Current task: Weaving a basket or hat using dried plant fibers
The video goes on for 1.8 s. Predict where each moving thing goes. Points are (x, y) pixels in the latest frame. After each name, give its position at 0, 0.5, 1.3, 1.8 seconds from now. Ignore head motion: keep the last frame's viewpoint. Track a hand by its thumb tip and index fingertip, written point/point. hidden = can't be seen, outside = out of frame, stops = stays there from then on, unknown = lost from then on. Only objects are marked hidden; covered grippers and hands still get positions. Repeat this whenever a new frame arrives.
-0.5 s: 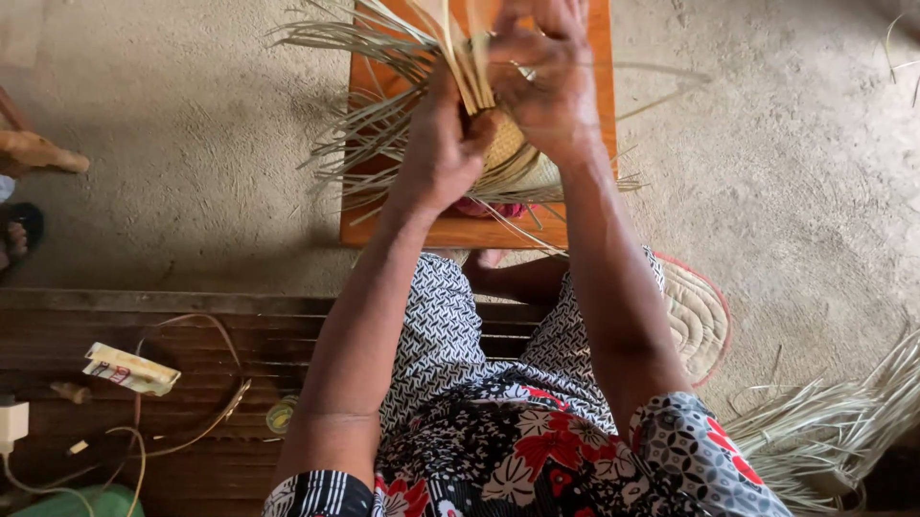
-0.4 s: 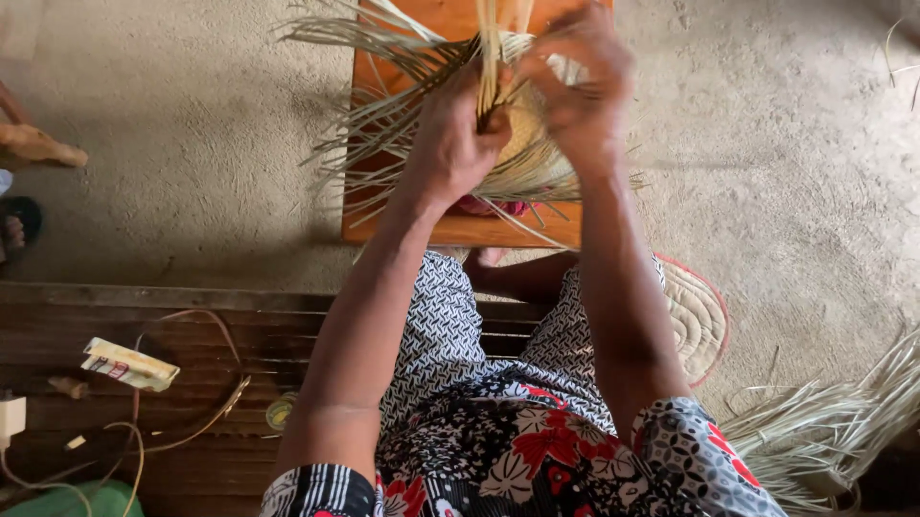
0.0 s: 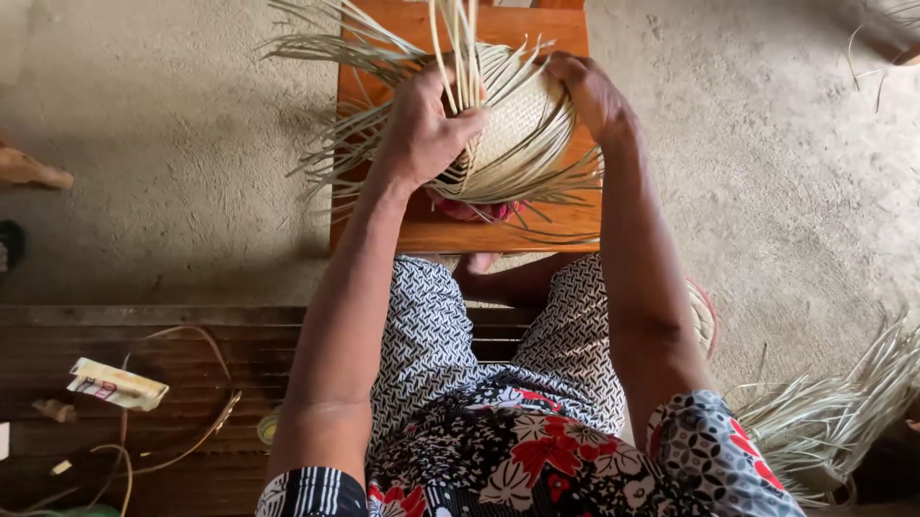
left hand: (483, 108)/(482, 99) (484, 101)/(477, 81) (476, 99)/(484, 67) (487, 94)/(477, 90)
right hand: (554, 66)/(530, 75) (490, 88)/(493, 81) (522, 59)/(526, 63) (488, 91)/(489, 80)

